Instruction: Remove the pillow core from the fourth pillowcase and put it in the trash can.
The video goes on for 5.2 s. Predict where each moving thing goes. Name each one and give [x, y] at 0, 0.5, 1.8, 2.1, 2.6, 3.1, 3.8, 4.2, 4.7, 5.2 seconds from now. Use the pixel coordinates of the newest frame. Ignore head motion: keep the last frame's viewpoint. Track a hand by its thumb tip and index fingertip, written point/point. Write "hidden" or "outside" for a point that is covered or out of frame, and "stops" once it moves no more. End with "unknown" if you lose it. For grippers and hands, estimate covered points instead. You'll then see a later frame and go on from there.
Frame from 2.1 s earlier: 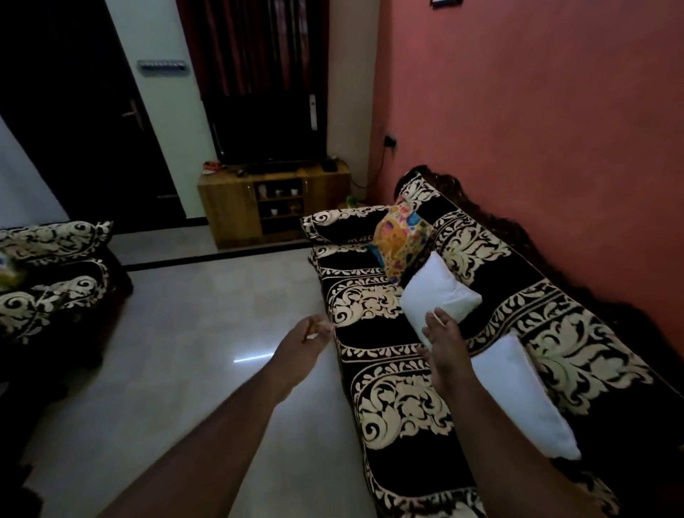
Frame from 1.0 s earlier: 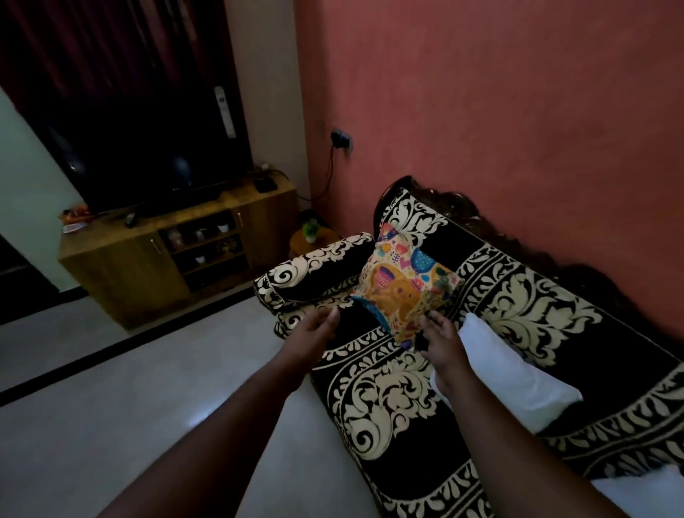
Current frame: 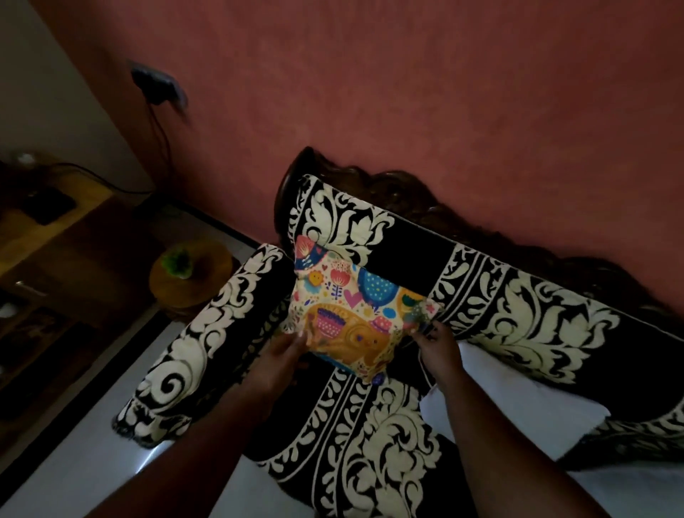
colorful pillowcase with orange elephant print: [355, 310] [348, 308] [130, 342] [146, 342] [139, 347] [134, 354] [130, 358] [139, 353] [117, 372] [141, 374]
left hand: [304, 332]/[313, 338] [294, 333]/[300, 341] [31, 259]/[55, 262] [47, 265]/[72, 272] [49, 285]/[81, 288] [64, 325]/[61, 305] [50, 329]/[49, 310] [42, 334]/[43, 319] [79, 359]/[91, 281] [83, 352]/[100, 348]
right hand: [412, 330]/[428, 325] [407, 312]/[408, 314] [59, 323]/[74, 325] [93, 317]/[106, 324] [81, 326]/[101, 333] [90, 341]/[97, 341] [78, 353]/[88, 359] [107, 336]/[117, 339] [81, 370]/[91, 368] [129, 331]/[143, 331]

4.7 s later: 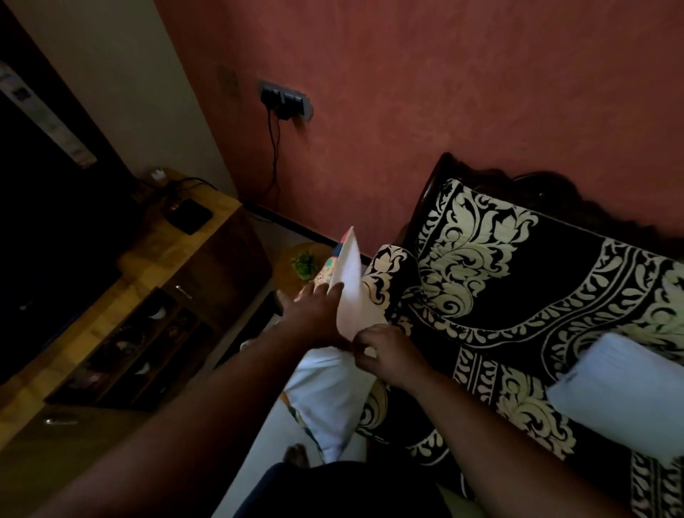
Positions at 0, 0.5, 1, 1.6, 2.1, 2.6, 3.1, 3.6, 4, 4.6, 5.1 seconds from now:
colorful pillowcase with orange elephant print: [335, 361] [346, 358] [342, 359] [350, 345] [337, 352] [354, 358] [333, 329] [329, 337] [348, 295] [345, 248] [332, 243]
white pillow core: hidden hidden hidden hidden hidden hidden [326, 393] [318, 380] [320, 339] [437, 212] [384, 274]
left hand: [354, 347]/[336, 281] [345, 342]/[339, 339] [362, 339]/[328, 297] [338, 290]/[348, 297] [312, 285]/[323, 287] [356, 379]/[326, 329] [305, 348]/[303, 338] [276, 367]/[281, 340] [269, 327]/[266, 322] [390, 317]/[354, 314] [320, 314]/[307, 287]
right hand: [356, 356]/[356, 355] [366, 324]/[372, 324] [375, 316]/[380, 318] [388, 280]/[390, 284] [343, 352]/[370, 311] [387, 344]/[394, 322] [353, 403]/[324, 361] [358, 375]/[354, 374] [360, 347]/[350, 323] [396, 229]/[414, 234] [377, 256]/[387, 254]

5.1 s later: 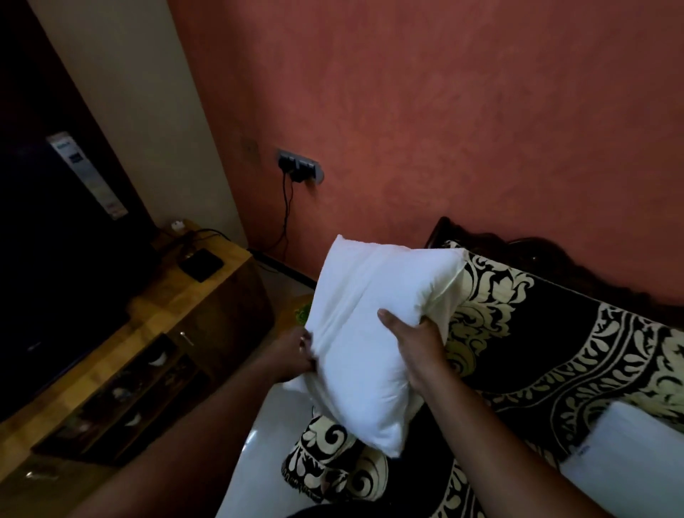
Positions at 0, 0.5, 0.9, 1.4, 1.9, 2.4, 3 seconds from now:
colorful pillowcase with orange elephant print: [337, 299] [301, 390] [314, 369] [316, 369] [292, 342] [341, 358] [401, 341]
white pillow core: [385, 331] [380, 363] [387, 355] [405, 342] [436, 321] [495, 361] [470, 373]
left hand: [322, 369]/[311, 341] [299, 318]/[294, 328] [274, 303]/[274, 315] [314, 287]/[308, 301] [258, 297]/[260, 315] [335, 294]/[333, 310] [403, 321]/[403, 333]
right hand: [378, 314]/[388, 313] [375, 367]/[383, 334] [370, 322]/[390, 307] [439, 295]/[451, 297] [547, 306]/[554, 307] [549, 332]/[571, 350] [509, 358]/[520, 370]

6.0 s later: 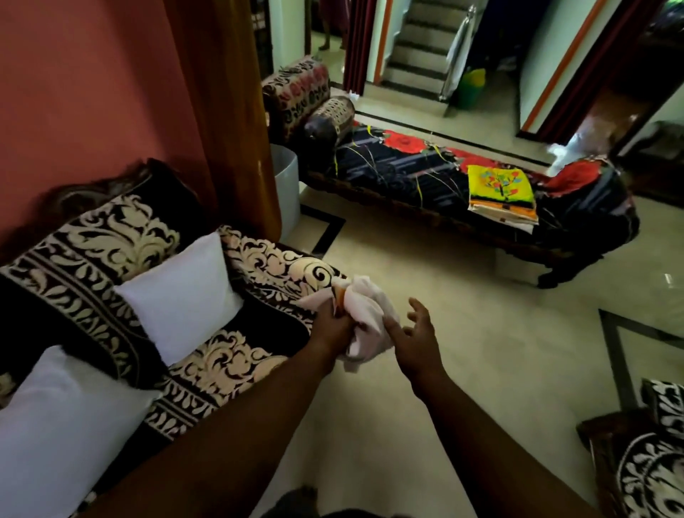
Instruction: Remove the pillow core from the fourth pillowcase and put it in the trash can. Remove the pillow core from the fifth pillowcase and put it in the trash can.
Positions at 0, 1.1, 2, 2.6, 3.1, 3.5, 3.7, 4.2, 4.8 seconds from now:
colorful pillowcase with orange elephant print: [358, 317] [356, 141] [282, 115] [285, 113] hidden hidden hidden hidden hidden
left hand: [354, 315]/[354, 303] [362, 130]/[356, 138] [284, 109]/[271, 116] [276, 101]/[266, 112] [363, 93]/[358, 103] [552, 101]/[563, 116] [594, 114]/[608, 130] [673, 179]/outside outside
right hand: [382, 314]/[409, 298] [367, 139]/[370, 138] [289, 108]/[286, 108] [269, 100]/[262, 103] [336, 81]/[320, 91] [514, 101]/[508, 110] [555, 117]/[551, 132] [627, 190]/[626, 221] outside

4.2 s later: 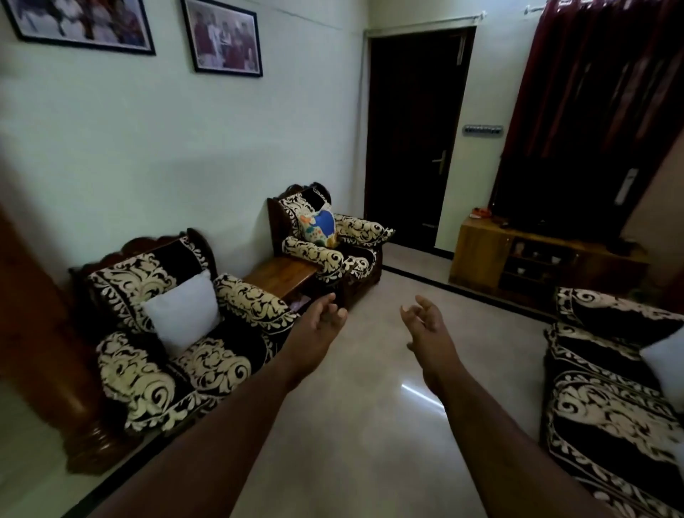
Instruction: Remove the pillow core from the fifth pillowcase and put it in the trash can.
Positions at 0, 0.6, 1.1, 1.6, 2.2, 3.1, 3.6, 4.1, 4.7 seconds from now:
pillow in blue elephant print pillowcase: [318, 228] [318, 228] [318, 228] [318, 228] [318, 228] [320, 225] [325, 199] [308, 208] [316, 224]
left hand: [343, 307]/[334, 293] [325, 227]/[322, 229] [343, 203]/[339, 206] [341, 192]/[337, 197] [322, 190]/[318, 197] [321, 204]/[320, 207] [306, 185]/[313, 191] [310, 196]/[307, 195] [313, 209]/[311, 205]
right hand: [403, 306]/[417, 295] [366, 226]/[375, 227] [370, 207]/[373, 207] [356, 193]/[359, 194] [338, 191]/[339, 193] [326, 207]/[329, 211] [315, 189]/[316, 191] [317, 197]/[320, 196] [318, 199]/[320, 204]

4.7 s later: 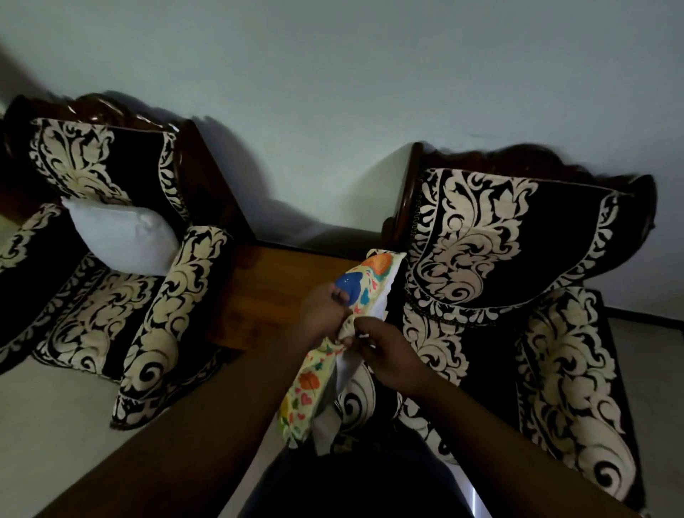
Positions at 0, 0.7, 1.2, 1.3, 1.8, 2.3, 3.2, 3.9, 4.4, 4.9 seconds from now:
pillow in blue elephant print pillowcase: [337, 342] [371, 316] [371, 310] [370, 309] [367, 311] [367, 312] [360, 308] [339, 315] [344, 357] [321, 375]
left hand: [346, 314]/[347, 303] [365, 279]/[355, 265] [387, 307]/[362, 287] [374, 300]/[362, 293] [356, 291]/[356, 309] [355, 292]/[358, 303] [338, 285]/[343, 298] [349, 261]/[330, 259] [362, 311]/[318, 304] [321, 276]/[310, 278]
right hand: [345, 331]/[352, 341] [382, 328]/[414, 333] [392, 309]/[393, 312] [388, 313]/[393, 307] [375, 325]/[375, 313] [379, 322]/[380, 311] [348, 337]/[347, 303] [347, 358]/[365, 358] [357, 294]/[359, 286] [345, 318]/[344, 295]

